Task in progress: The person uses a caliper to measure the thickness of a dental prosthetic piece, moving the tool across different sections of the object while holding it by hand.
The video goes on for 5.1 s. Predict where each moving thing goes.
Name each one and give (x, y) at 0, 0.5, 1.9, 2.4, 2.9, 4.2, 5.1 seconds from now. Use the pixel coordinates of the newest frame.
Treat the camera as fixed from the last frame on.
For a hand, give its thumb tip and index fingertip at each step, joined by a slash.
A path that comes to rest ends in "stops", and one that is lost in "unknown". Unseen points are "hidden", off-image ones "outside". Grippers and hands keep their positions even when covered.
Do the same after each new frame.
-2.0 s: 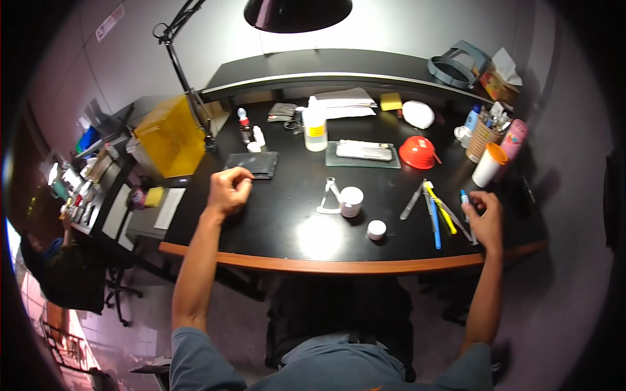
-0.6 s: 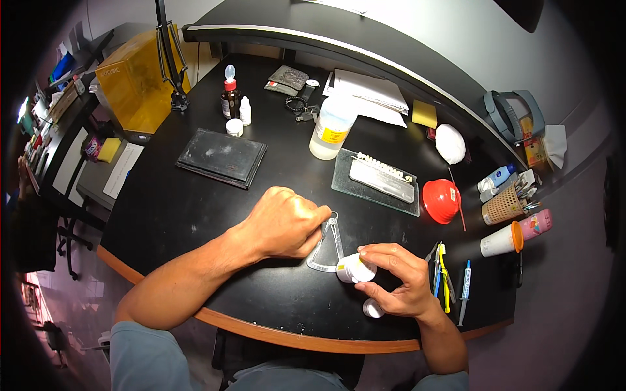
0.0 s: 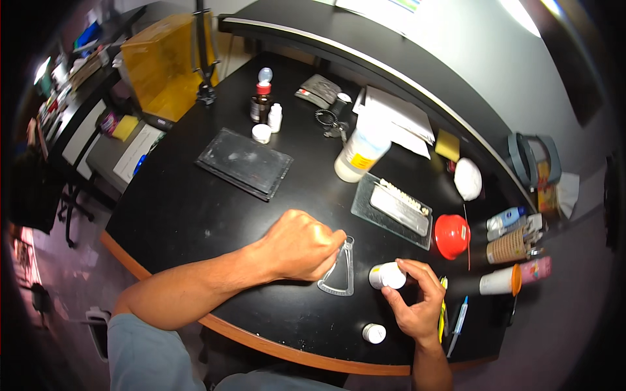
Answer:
metal dental caliper: (339, 270) (339, 270) (339, 270) (339, 270) (350, 258) (377, 265) (376, 288)
white jar with yellow label: (386, 276) (389, 271) (392, 276) (393, 273) (385, 276) (400, 272) (400, 272)
left hand: (332, 249)/(323, 245) (339, 253)/(336, 245) (340, 258)/(331, 247) (333, 252)/(325, 245) (353, 239)/(345, 238) (366, 251)/(361, 249) (359, 292)/(392, 244)
right hand: (385, 288)/(401, 263) (384, 285)/(401, 255) (389, 289)/(399, 262) (393, 286)/(401, 259) (383, 289)/(395, 259) (376, 304)/(384, 289) (397, 292)/(387, 298)

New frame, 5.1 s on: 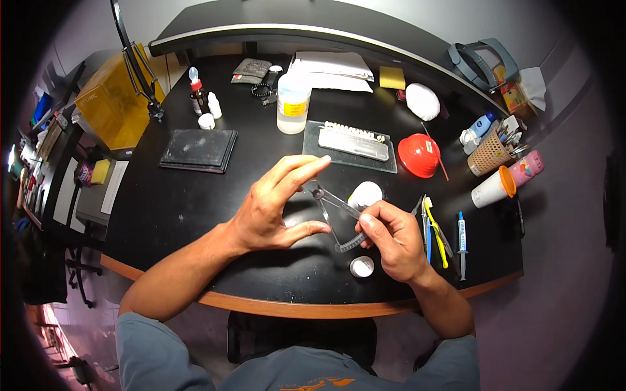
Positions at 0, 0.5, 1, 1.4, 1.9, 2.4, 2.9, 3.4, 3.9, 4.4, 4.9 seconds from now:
metal dental caliper: (339, 217) (338, 229) (335, 231) (339, 230) (340, 224) (337, 218) (337, 216) (337, 207) stops
left hand: (327, 228)/(332, 165) (321, 242)/(330, 209) (322, 241)/(332, 213) (324, 244)/(335, 211) (325, 242)/(330, 213) (325, 227)/(323, 210) (324, 225)/(322, 209) (327, 228)/(324, 201) (328, 229)/(324, 198) (327, 226)/(326, 190) (327, 224)/(320, 183)
right hand: (364, 216)/(359, 228) (359, 220)/(355, 233) (354, 224)/(350, 232) (358, 218)/(353, 230) (366, 216)/(346, 210) (349, 235)/(342, 206) (345, 243)/(343, 203) (349, 238)/(348, 197) (347, 239)/(357, 181) (348, 237)/(358, 185) (349, 237)/(362, 188)

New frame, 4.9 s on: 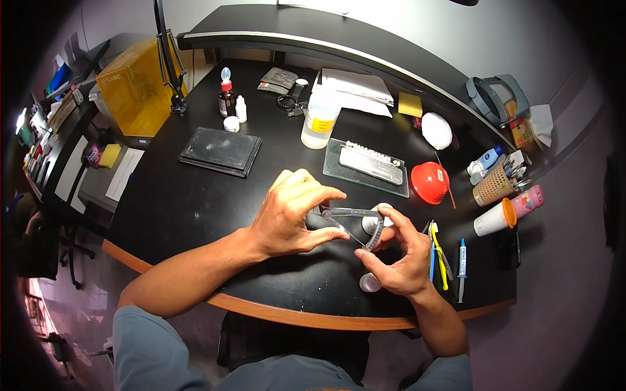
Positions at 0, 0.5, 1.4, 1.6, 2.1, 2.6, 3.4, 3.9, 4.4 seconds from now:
metal dental caliper: (355, 220) (359, 219) (363, 224) (364, 226) (363, 228) (364, 229) (365, 231) (359, 236) (362, 230)
left hand: (344, 238)/(342, 199) (343, 232)/(342, 192) (345, 236)/(342, 214) (345, 237)/(342, 214) (345, 236)/(342, 214) (345, 238)/(342, 215) (346, 238)/(348, 211) (344, 230)/(348, 200) (345, 228)/(338, 212)
right hand: (362, 252)/(379, 208) (367, 248)/(385, 203) (366, 247)/(385, 214) (366, 248)/(386, 218) (363, 249)/(379, 221) (362, 251)/(379, 224) (363, 253)/(374, 228) (373, 240)/(361, 222) (379, 235)/(374, 217)

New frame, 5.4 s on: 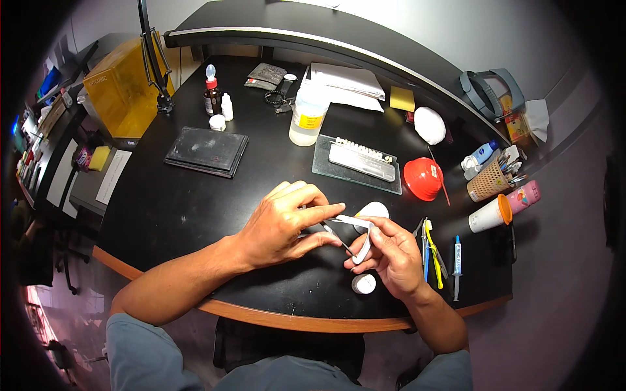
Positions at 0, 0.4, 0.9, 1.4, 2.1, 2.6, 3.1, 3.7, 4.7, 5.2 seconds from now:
left hand: (334, 246)/(343, 211) (331, 241)/(339, 214) (330, 231)/(334, 214) (330, 233)/(333, 215) (328, 240)/(330, 217) (329, 245)/(331, 221) (328, 237)/(330, 218) stops
right hand: (377, 227)/(355, 218) (371, 232)/(350, 224) (356, 252)/(346, 223) (353, 257)/(346, 226) (357, 251)/(348, 229) (361, 246)/(349, 226) (346, 259)/(344, 229) (344, 263)/(344, 229) stops

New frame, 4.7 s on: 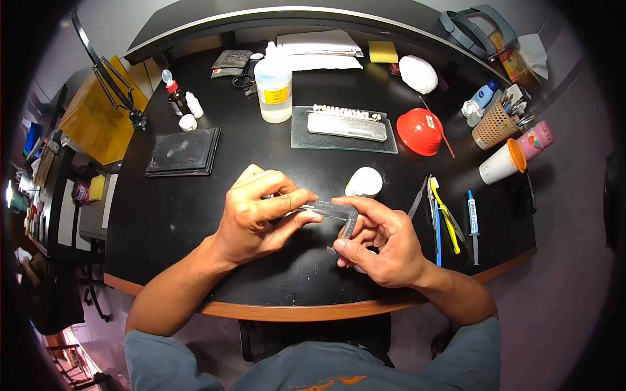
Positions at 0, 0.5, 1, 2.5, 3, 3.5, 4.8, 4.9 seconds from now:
metal dental caliper: (334, 214) (334, 214) (334, 213) (338, 207) (340, 215) (339, 226) (346, 208) (347, 208)
left hand: (314, 220)/(312, 198) (314, 220)/(312, 197) (313, 220)/(313, 198) (322, 228)/(317, 197) (324, 238)/(320, 205) (326, 239)/(322, 211) (315, 207)/(307, 191) (315, 206)/(308, 191)
right hand: (338, 246)/(333, 206) (339, 246)/(332, 206) (340, 245)/(333, 206) (344, 235)/(341, 197) (343, 236)/(352, 185) (345, 238)/(348, 220) (354, 223)/(356, 208) (355, 222)/(357, 208)

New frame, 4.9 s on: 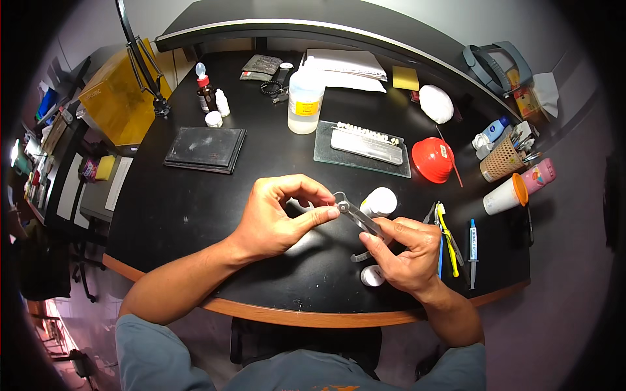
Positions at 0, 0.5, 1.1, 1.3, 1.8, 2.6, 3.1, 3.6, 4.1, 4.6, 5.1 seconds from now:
metal dental caliper: (361, 223) (360, 222) (358, 224) (353, 227) (358, 228) (349, 226) (352, 219) (352, 225) (353, 222) (347, 228) (356, 218)
left hand: (332, 217)/(327, 202) (331, 211)/(329, 204) (336, 220)/(336, 200) (338, 229)/(340, 205) (341, 234)/(342, 214) (339, 238)/(342, 207) (338, 225)/(339, 208) (342, 241)/(348, 229) (339, 238)/(346, 224) (334, 213)/(341, 212) (339, 229)/(345, 222)
right hand: (367, 237)/(370, 224) (366, 236)/(369, 223) (365, 240)/(366, 226) (361, 242)/(362, 227) (353, 252)/(363, 225) (371, 237)/(357, 216) (365, 235)/(357, 234) (362, 236)/(348, 232) (371, 233)/(361, 240) (366, 241)/(357, 248) (374, 232)/(364, 236)

